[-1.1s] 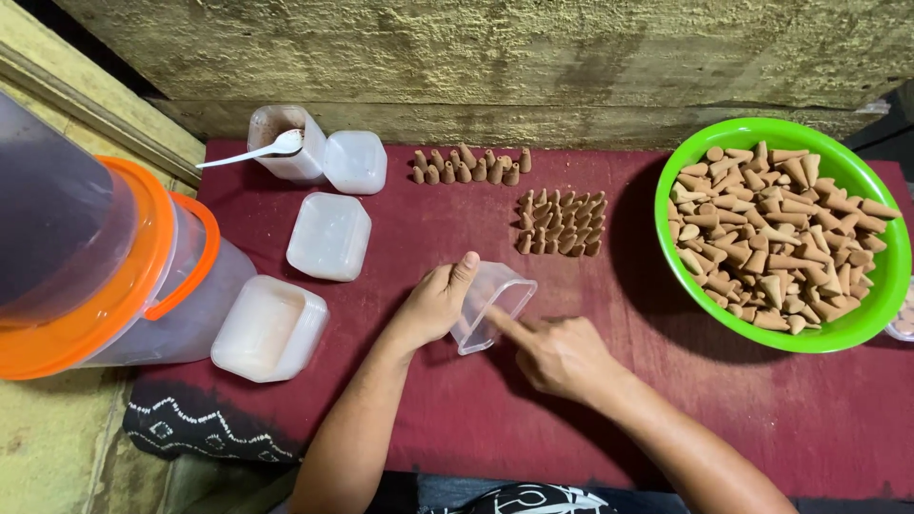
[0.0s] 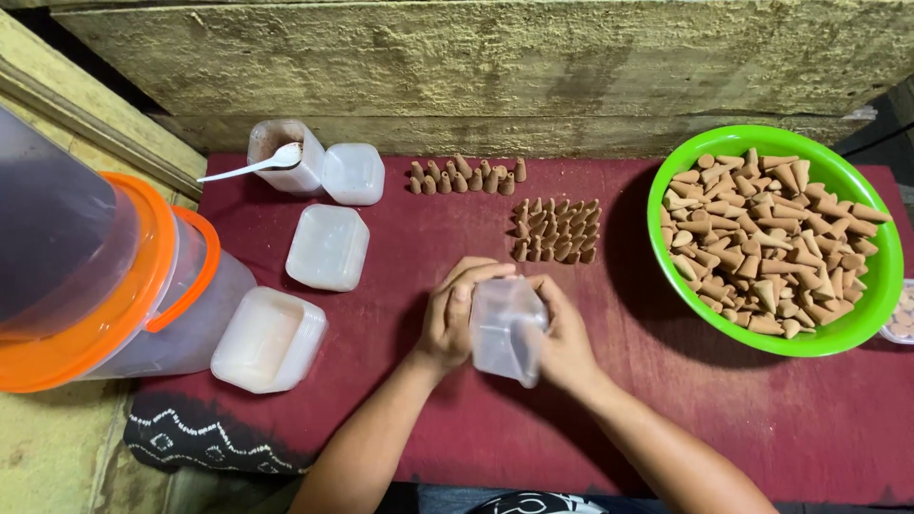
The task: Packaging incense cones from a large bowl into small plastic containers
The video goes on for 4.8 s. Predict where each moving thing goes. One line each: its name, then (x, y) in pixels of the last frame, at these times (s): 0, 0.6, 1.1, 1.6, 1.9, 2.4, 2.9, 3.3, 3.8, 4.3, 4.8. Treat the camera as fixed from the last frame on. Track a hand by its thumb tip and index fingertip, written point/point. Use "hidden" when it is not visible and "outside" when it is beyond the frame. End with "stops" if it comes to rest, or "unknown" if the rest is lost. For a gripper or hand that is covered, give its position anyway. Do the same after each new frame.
small clear plastic container: (507, 330) (499, 298) (498, 290) (499, 288) (479, 274) (477, 285) (474, 291) (461, 283) (465, 288) (464, 281) (467, 281)
left hand: (459, 282)/(510, 266) (484, 275)/(502, 256) (469, 267)/(503, 244) (466, 266)/(504, 243) (433, 254)/(473, 227) (404, 299)/(483, 232) (449, 281)/(481, 244) (422, 273)/(458, 232) (427, 277)/(463, 241) (423, 259)/(456, 230) (434, 255)/(469, 238)
right hand: (517, 323)/(514, 296) (531, 282)/(528, 248) (524, 339)/(501, 290) (498, 361)/(481, 305) (515, 352)/(487, 316) (522, 304)/(507, 285) (482, 353)/(471, 305) (508, 342)/(495, 318) (472, 353)/(463, 298) (480, 343)/(463, 286) (475, 317)/(464, 301)

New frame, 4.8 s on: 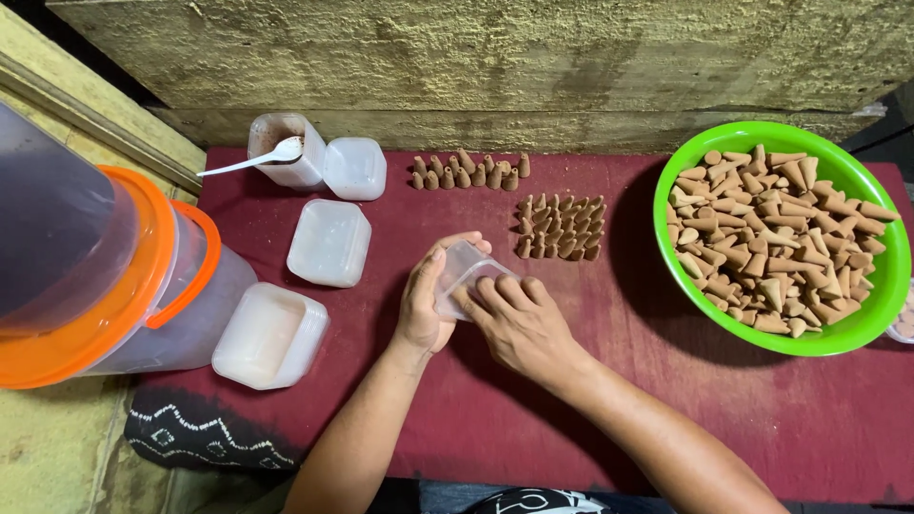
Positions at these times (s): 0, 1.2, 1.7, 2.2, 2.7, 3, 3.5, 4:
small clear plastic container: (471, 278) (472, 285) (475, 289) (461, 277) (470, 281) (470, 284) (464, 289) (506, 347)
left hand: (439, 253)/(474, 235) (441, 264)/(478, 247) (445, 270)/(482, 252) (419, 251)/(454, 230) (437, 253)/(470, 238) (439, 258)/(474, 241) (416, 263)/(467, 245) (475, 311)/(503, 288)
right hand: (479, 316)/(468, 299) (472, 352)/(472, 332) (477, 343)/(473, 332) (494, 345)/(487, 330) (503, 314)/(486, 284) (482, 338)/(465, 299) (504, 345)/(523, 352) (545, 358)/(500, 317)

